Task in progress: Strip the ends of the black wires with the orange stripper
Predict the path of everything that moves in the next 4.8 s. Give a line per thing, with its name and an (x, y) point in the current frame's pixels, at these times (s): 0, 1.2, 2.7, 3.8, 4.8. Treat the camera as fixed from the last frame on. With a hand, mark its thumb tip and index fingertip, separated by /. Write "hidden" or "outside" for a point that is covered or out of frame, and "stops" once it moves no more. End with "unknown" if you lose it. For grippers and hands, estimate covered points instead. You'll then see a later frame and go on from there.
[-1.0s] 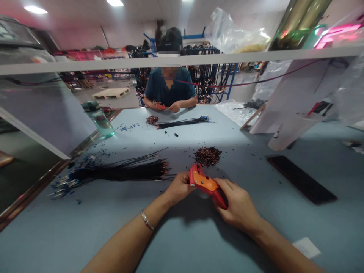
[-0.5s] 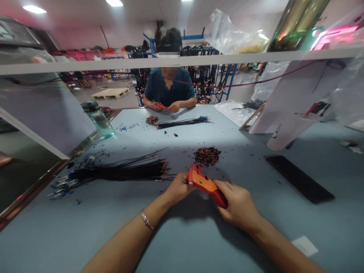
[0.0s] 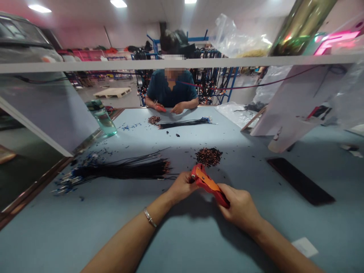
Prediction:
orange and red wire stripper: (209, 184) (205, 185) (217, 188) stops
single thin black wire: (179, 177) (179, 176) (190, 172) (189, 174) (190, 176)
left hand: (199, 183)/(200, 186) (198, 186)/(195, 186) (189, 173)/(191, 178) (188, 173)/(190, 177) (187, 176)/(191, 178)
right hand: (213, 198)/(206, 190) (209, 196)/(203, 177) (210, 192)/(202, 197) (209, 195)/(204, 201) (206, 194)/(212, 206)

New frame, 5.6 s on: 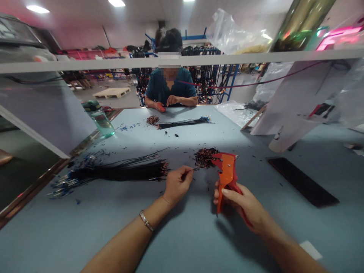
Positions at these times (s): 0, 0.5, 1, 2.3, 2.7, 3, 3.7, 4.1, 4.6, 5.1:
orange and red wire stripper: (229, 180) (211, 190) (209, 190) (210, 186) (235, 178) (222, 183) (219, 187) (218, 188) (219, 189) (220, 190)
left hand: (184, 173)/(186, 176) (197, 181)/(195, 185) (202, 189)/(200, 188) (200, 190)/(198, 193) (192, 178)/(196, 178) (185, 174)/(190, 173) (187, 172)/(191, 174) (188, 174)/(191, 175) stops
right hand: (214, 189)/(210, 187) (212, 196)/(206, 182) (213, 195)/(205, 181) (211, 194)/(210, 193) (216, 188)/(213, 183) (216, 194)/(206, 190) (214, 202)/(204, 197) (212, 206)/(203, 199) (210, 203)/(204, 202) (206, 201)/(208, 206)

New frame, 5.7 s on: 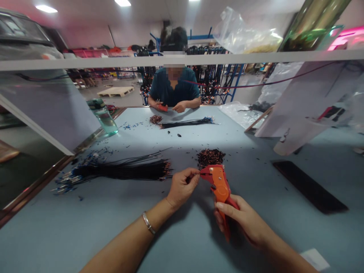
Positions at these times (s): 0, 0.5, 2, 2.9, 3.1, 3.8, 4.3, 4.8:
orange and red wire stripper: (222, 193) (223, 193) (214, 193) (212, 193) (212, 191) (221, 184) (219, 194) (231, 182)
single thin black wire: (191, 177) (191, 177) (187, 179) (182, 178) (182, 178) (191, 178) (187, 174) (185, 167)
left hand: (191, 176)/(193, 178) (191, 176)/(194, 178) (197, 180)/(196, 183) (207, 192)/(204, 192) (207, 193)/(206, 190) (196, 178)/(196, 181) (190, 173)/(191, 176) (184, 167)/(185, 168)
right hand: (207, 203)/(211, 211) (205, 202)/(214, 219) (212, 200)/(208, 186) (213, 196)/(209, 186) (214, 195)/(210, 191) (216, 193)/(212, 184) (215, 202)/(204, 198) (223, 198)/(212, 191)

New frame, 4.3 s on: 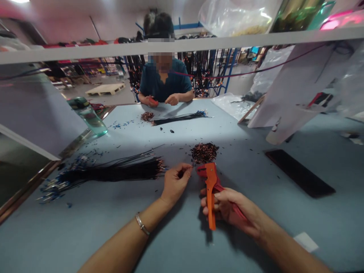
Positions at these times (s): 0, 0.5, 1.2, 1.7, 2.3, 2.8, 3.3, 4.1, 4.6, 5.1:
orange and red wire stripper: (213, 189) (225, 176) (211, 198) (210, 185) (201, 185) (223, 180) (217, 178) (225, 165) (212, 171) (201, 172)
single thin black wire: (181, 171) (178, 163) (177, 165) (177, 163) (174, 163) (174, 163) (175, 164) (176, 162) (175, 163) (172, 162)
left hand: (184, 169)/(185, 172) (178, 164)/(179, 165) (173, 162)/(174, 163) (171, 161)/(172, 163) (168, 160)/(170, 163) (168, 160)/(170, 162) (169, 161)/(170, 162) (170, 160)/(171, 163) (170, 160)/(172, 162) (167, 159)/(169, 161)
right hand: (210, 196)/(199, 193) (217, 193)/(207, 186) (220, 196)/(205, 186) (217, 187)/(206, 175) (208, 189)/(198, 176) (235, 191)/(221, 175) (224, 187)/(219, 173) (230, 179)/(225, 168) (221, 182)/(209, 168) (210, 177)/(196, 164)

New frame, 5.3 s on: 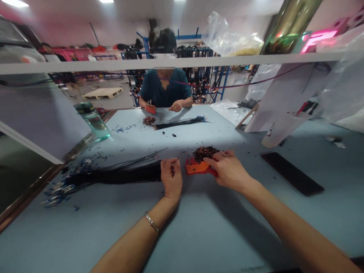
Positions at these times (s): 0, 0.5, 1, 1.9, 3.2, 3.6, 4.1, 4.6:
orange and red wire stripper: (202, 167) (207, 166) (227, 160) (221, 174) stops
single thin black wire: (175, 164) (175, 164) (186, 169) (184, 171) (189, 180) (189, 179) (189, 180) (190, 182)
left hand: (169, 162)/(171, 163) (170, 162)/(172, 162) (185, 167)/(185, 169) (188, 169)/(187, 174) (194, 183)/(197, 185) (195, 181)/(197, 183) (195, 182)/(197, 185) (197, 190)/(199, 191)
right hand: (208, 173)/(196, 162) (215, 170)/(202, 161) (221, 173)/(212, 163) (213, 191)/(202, 179) (211, 192)/(201, 181) (211, 192)/(201, 181) (212, 190)/(202, 180) (210, 189)/(202, 181)

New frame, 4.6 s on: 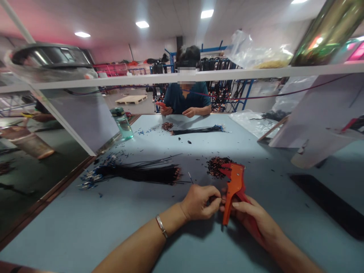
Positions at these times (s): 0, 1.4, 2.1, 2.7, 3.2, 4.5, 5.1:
single thin black wire: (202, 192) (202, 189) (199, 187) (201, 185) stops
left hand: (210, 202)/(212, 203) (209, 193)/(211, 196) (202, 188)/(202, 192) (204, 186)/(205, 189) (200, 186)/(204, 187) (201, 184)/(202, 187) (202, 186)/(205, 189)

